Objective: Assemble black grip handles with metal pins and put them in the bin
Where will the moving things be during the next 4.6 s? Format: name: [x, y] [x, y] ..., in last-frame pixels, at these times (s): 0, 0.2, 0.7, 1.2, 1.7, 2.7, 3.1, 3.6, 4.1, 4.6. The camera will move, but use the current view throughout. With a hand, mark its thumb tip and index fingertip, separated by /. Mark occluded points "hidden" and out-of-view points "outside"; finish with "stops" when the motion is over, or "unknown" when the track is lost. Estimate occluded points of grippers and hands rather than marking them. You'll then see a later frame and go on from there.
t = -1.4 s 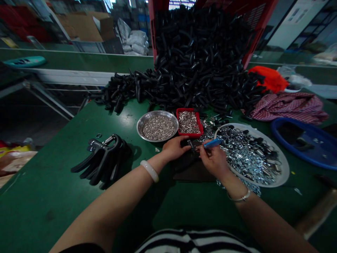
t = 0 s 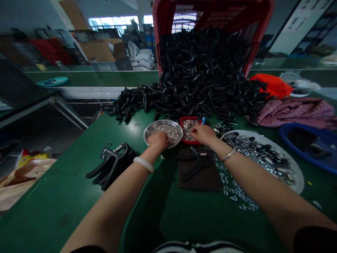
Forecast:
left hand: [168, 140]/[167, 140] [168, 138]/[167, 138] [165, 134]/[164, 134] [162, 136]/[162, 136] [186, 128]/[182, 129] [193, 148]/[192, 148] [195, 152]/[194, 151] [195, 152]/[194, 151] [200, 148]/[199, 151] [200, 144]/[198, 154]
right hand: [191, 132]/[192, 133] [188, 130]/[188, 131] [172, 138]/[171, 137] [173, 135]/[173, 135] [214, 147]/[213, 146] [211, 152]/[208, 150] [212, 153]/[207, 151] [212, 157]/[204, 152] [209, 147]/[204, 144] [200, 149]/[200, 147]

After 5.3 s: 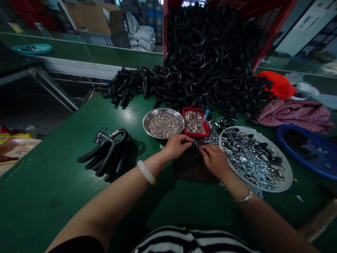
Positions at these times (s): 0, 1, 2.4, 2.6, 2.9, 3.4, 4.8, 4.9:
black hand gripper with spring: [194, 154] [199, 153] [201, 154] [202, 154] [203, 154] [206, 153] [203, 153] [202, 152]
wooden-handled hammer: [322, 218] [322, 218] [322, 218] [322, 218] [328, 218] outside [269, 164] [242, 169]
left hand: [192, 144]/[193, 142] [197, 145]/[198, 145] [196, 147]/[197, 148] [197, 149]/[198, 148] [199, 149]/[203, 147] [201, 164]/[204, 150] [196, 160]/[199, 141] [196, 160]/[195, 143]
right hand: [202, 150]/[199, 150] [207, 156]/[205, 146] [205, 159]/[202, 153] [212, 158]/[209, 150] unknown

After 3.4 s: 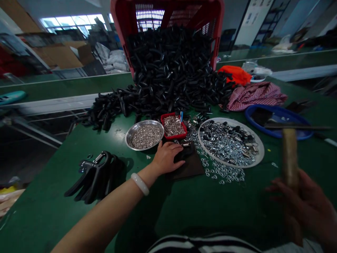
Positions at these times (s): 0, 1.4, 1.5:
wooden-handled hammer: [290, 172] [224, 145] [209, 156]
left hand: [183, 162]/[184, 149] [179, 160]/[177, 142] [179, 160]/[175, 145]
right hand: [282, 184]/[282, 166] [239, 172]/[232, 151] [228, 177]/[219, 158]

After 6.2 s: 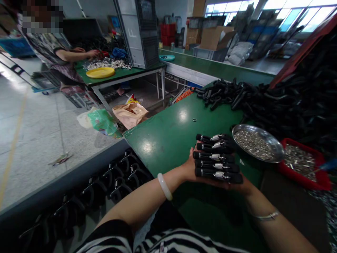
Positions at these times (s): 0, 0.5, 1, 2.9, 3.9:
stack of black hand grippers: [217, 160] [209, 164] outside [58, 226] [81, 222]
right hand: [217, 182]/[214, 149] [199, 177]/[194, 157] [89, 230]/[109, 194] [132, 216]/[133, 204] [167, 203]/[161, 186]

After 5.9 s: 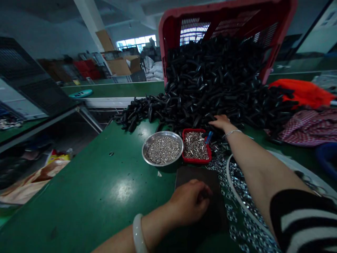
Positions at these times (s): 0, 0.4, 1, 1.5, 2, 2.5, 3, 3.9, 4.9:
black grip handle: hidden [223, 124] [198, 179] [217, 192] [234, 202] [219, 190] [207, 199] [205, 190] [200, 204]
metal spring with adjusting screw: hidden hidden hidden [312, 202] [303, 221] [270, 214] [240, 206] [223, 183] [217, 181]
left hand: [206, 202]/[213, 195] [210, 194]/[213, 185] [216, 185]/[207, 180] [224, 200]/[223, 201] [226, 197]/[231, 194] [236, 195]/[231, 198] [227, 202]/[221, 205] [221, 190]/[215, 191] [212, 195]/[213, 198]
right hand: [210, 121]/[215, 116] [226, 126]/[227, 120] [299, 208]/[288, 200] [307, 202]/[305, 197] [309, 221]/[303, 216] [263, 218]/[257, 204] [243, 214]/[241, 205] [224, 188]/[229, 165] [213, 184]/[213, 172]

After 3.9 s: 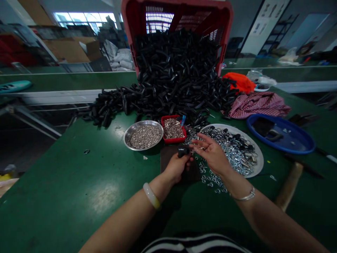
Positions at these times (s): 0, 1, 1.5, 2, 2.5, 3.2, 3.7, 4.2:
black grip handle: [183, 156] [180, 165] [179, 168] [180, 162] [184, 163] [182, 163] stops
metal spring with adjusting screw: [193, 147] [189, 145] [188, 149] [182, 146] [187, 148] [182, 147] [179, 147] [179, 148]
left hand: [192, 152]/[189, 155] [187, 157]/[188, 159] [181, 153]/[189, 158] [181, 148]/[183, 151] [184, 148]/[187, 152] stops
right hand: [194, 148]/[196, 134] [186, 147]/[186, 140] [188, 146]/[187, 143] [216, 149]/[213, 150] [194, 149]/[191, 147] [189, 155]/[185, 147] [201, 144]/[198, 143] [209, 139]/[209, 135]

